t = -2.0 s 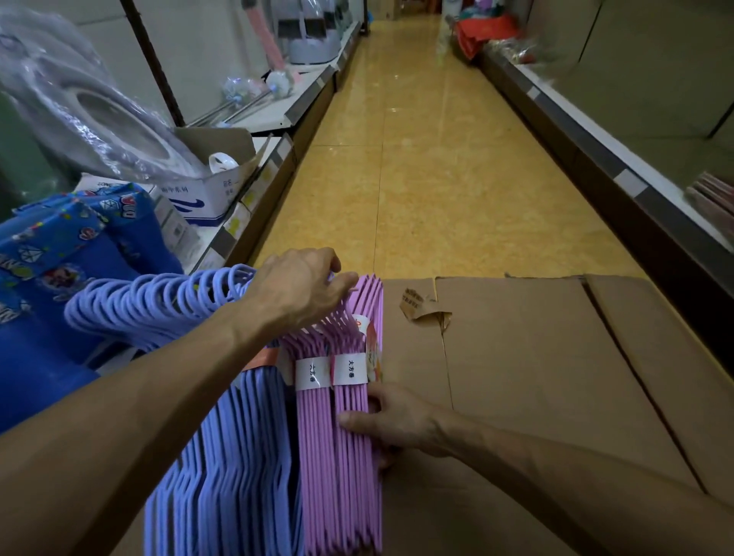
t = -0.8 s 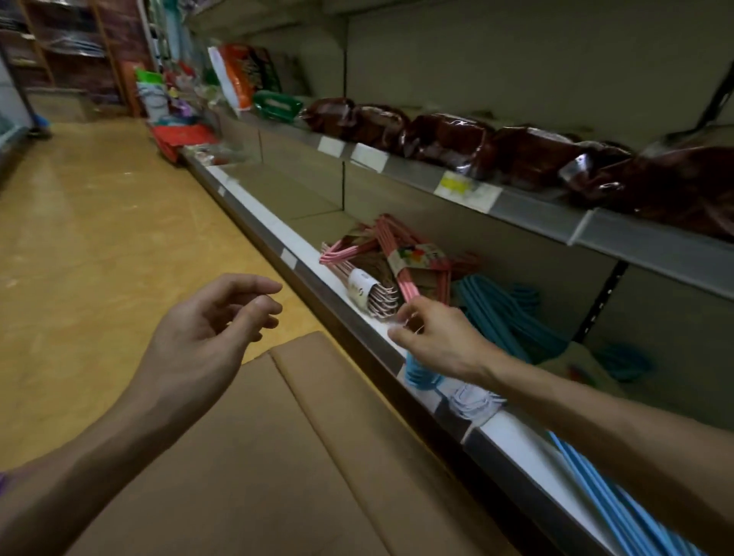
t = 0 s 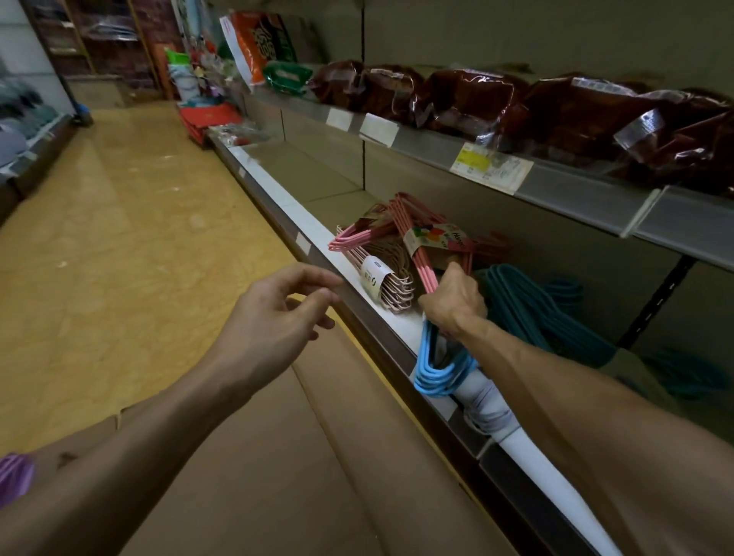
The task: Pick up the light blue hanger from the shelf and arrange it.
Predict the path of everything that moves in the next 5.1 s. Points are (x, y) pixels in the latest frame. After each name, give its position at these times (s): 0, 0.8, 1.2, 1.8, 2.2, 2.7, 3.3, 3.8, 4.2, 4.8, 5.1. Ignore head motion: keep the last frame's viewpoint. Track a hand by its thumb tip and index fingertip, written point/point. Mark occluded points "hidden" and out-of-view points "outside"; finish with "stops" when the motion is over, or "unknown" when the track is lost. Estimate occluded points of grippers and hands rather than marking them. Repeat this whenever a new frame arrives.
bundle of pink hangers: (424, 243) (212, 272) (47, 356) (71, 374) (119, 396) (92, 444) outside outside outside (41, 447) (41, 447)
left hand: (330, 284)/(345, 276) (93, 266)/(94, 277) outside outside outside (69, 323)/(72, 314) outside outside outside (99, 316)/(126, 310) (209, 273)/(226, 266)
right hand: (426, 300)/(442, 281) (257, 381)/(264, 336) (90, 534)/(122, 437) (3, 477)/(55, 498) (102, 462)/(119, 468) outside outside outside outside (192, 464)/(196, 459) (306, 300)/(306, 306)

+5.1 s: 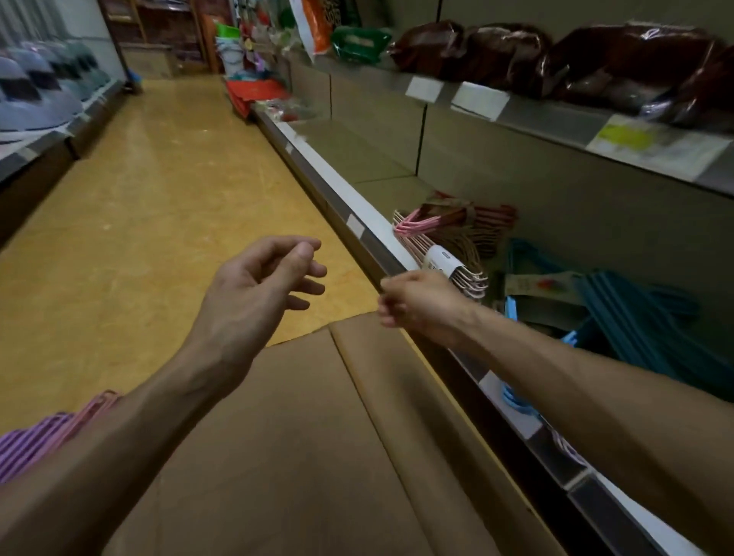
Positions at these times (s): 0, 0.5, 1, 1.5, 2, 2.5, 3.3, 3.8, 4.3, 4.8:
bundle of pink hangers: (447, 217) (445, 215) (454, 217) (464, 220) (461, 224) (445, 217) (275, 252) (86, 392) (145, 415) (183, 431)
left hand: (304, 244)/(318, 239) (343, 244)/(354, 240) (325, 247)/(338, 240) (293, 237)/(314, 231) (402, 243)/(414, 237) (414, 270)/(423, 263) (211, 213)/(223, 204) (120, 236)/(100, 229) (125, 259)/(77, 234) (171, 278)/(134, 245)
right hand: (384, 287)/(380, 293) (415, 206)/(405, 220) (456, 228)/(448, 224) (499, 239)/(490, 237) (498, 251)/(482, 256) (482, 250)/(465, 252) (375, 316)/(358, 311) (240, 489)/(214, 449) outside/(156, 518) (102, 492)/(105, 500)

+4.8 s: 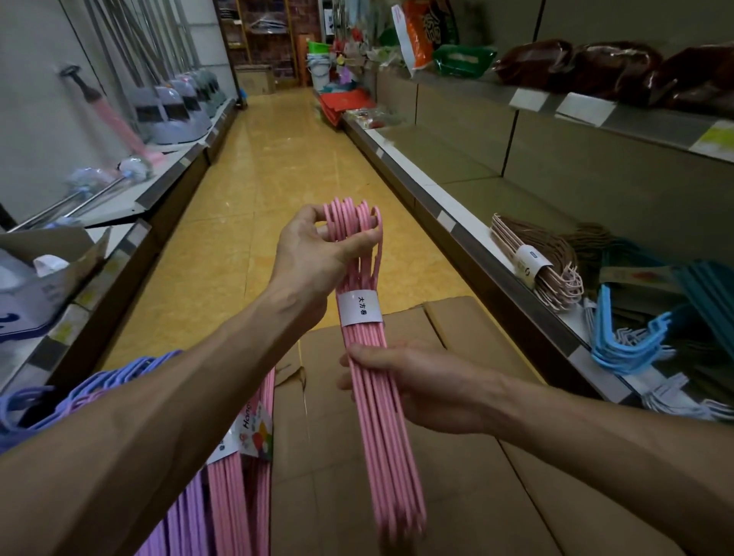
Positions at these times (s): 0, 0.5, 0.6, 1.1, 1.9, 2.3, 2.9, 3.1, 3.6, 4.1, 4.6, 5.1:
bundle of pink hangers: (367, 338) (315, 399) (297, 408) (266, 443) stops
bundle of light blue hangers: (711, 300) (711, 300) (711, 300) (711, 300) (711, 300) (711, 300) (711, 300) (711, 300) outside outside (497, 273) (391, 271)
left hand: (378, 236)/(350, 217) (310, 301)/(271, 290) (295, 327)/(276, 274) (254, 383)/(251, 339) (334, 291)/(337, 282) (448, 266)/(455, 259) (713, 303)/(733, 294) outside outside (687, 276)/(640, 269) (441, 193)/(428, 190) (330, 202)/(341, 212)
right hand: (347, 351)/(336, 364) (290, 417)/(285, 421) (277, 429)/(274, 432) (247, 469)/(246, 463) (318, 430)/(326, 441) (465, 381)/(454, 380) outside outside outside outside (524, 394)/(554, 319) (433, 332)/(434, 342)

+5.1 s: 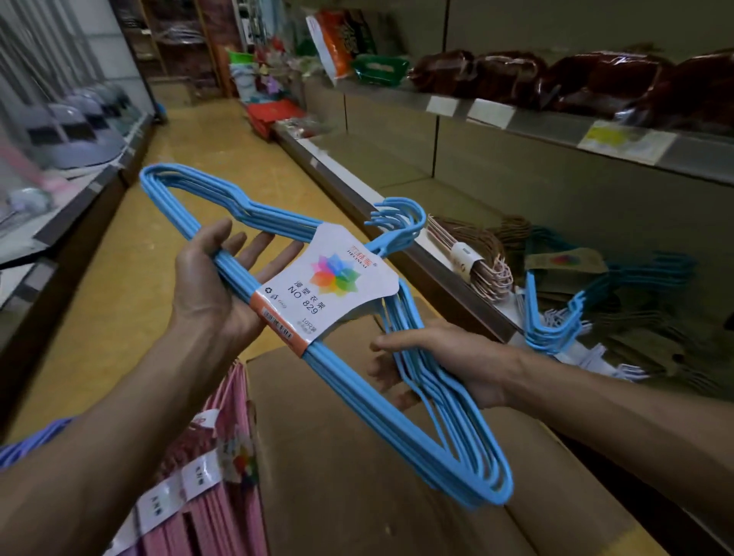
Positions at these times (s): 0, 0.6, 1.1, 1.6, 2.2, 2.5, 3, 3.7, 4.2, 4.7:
bundle of light blue hangers: (323, 289) (359, 288) (349, 335) (325, 369) (268, 427) (252, 452) (238, 467) (260, 425) stops
left hand: (246, 225)/(264, 233) (265, 215)/(235, 196) (408, 231)/(397, 216) (302, 262)/(308, 244) (210, 295)/(222, 345) (199, 339)/(193, 335) (204, 347)/(196, 351) (328, 271)/(339, 263) (469, 260)/(477, 247) (540, 265)/(547, 254)
right hand: (370, 346)/(373, 356) (395, 328)/(414, 338) (353, 361)/(376, 360) (310, 415)/(310, 400) (261, 476)/(254, 463) (242, 503)/(248, 490) (217, 527)/(222, 506) (360, 422)/(362, 421) (548, 335)/(543, 354) (554, 313)/(547, 314)

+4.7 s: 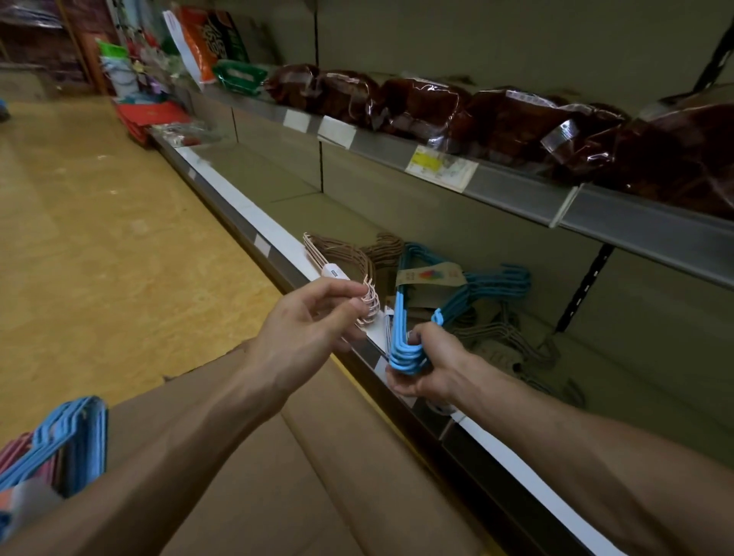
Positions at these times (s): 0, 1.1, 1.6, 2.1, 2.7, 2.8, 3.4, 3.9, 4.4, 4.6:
bundle of light blue hangers: (429, 280) (383, 261) (172, 299) (70, 311) (114, 320) (144, 340) (154, 409) (133, 440) (94, 520) (79, 551)
left hand: (359, 300)/(368, 287) (256, 292)/(263, 282) (60, 258)/(93, 290) outside outside outside (128, 273)/(130, 254) (40, 314)/(62, 334) outside outside
right hand: (403, 339)/(399, 339) (405, 384)/(402, 364) (266, 481)/(257, 447) (129, 449)/(149, 411) (119, 368)/(145, 354) (128, 391)/(141, 377) (60, 459)/(92, 445) (71, 522)/(77, 489) outside outside

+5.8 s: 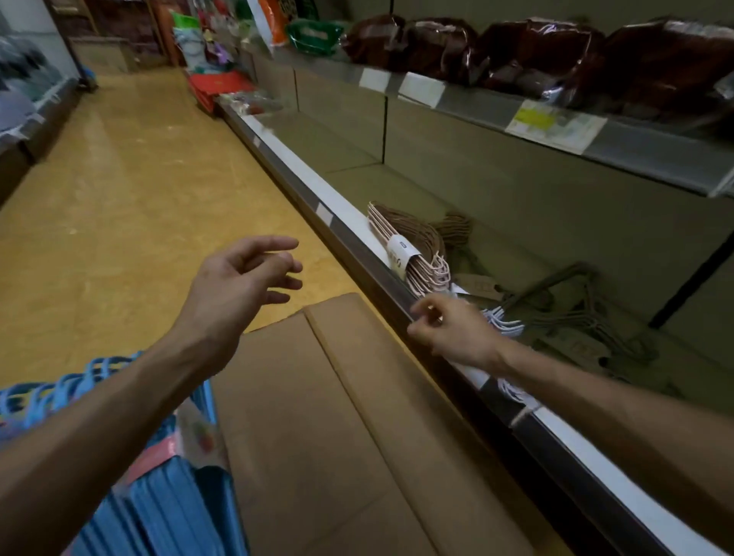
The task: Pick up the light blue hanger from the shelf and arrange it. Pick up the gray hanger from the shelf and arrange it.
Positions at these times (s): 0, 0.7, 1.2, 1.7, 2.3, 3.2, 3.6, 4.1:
bundle of pinkish-gray hangers: (411, 244) (412, 247) (422, 236) (323, 251) (170, 271) (218, 280) (272, 317) (276, 369)
left hand: (286, 255)/(297, 240) (374, 280)/(385, 273) (359, 278)/(372, 271) (284, 249)/(274, 269) (91, 263)/(67, 267) (133, 251)/(73, 205) (174, 238)/(159, 207) (253, 262)/(241, 215)
right hand: (409, 325)/(407, 310) (419, 283)/(431, 276) (444, 258)/(441, 261) (382, 276)/(374, 277) (247, 337)/(246, 293) (222, 308)/(218, 295) (264, 322)/(282, 315) (251, 346)/(263, 347)

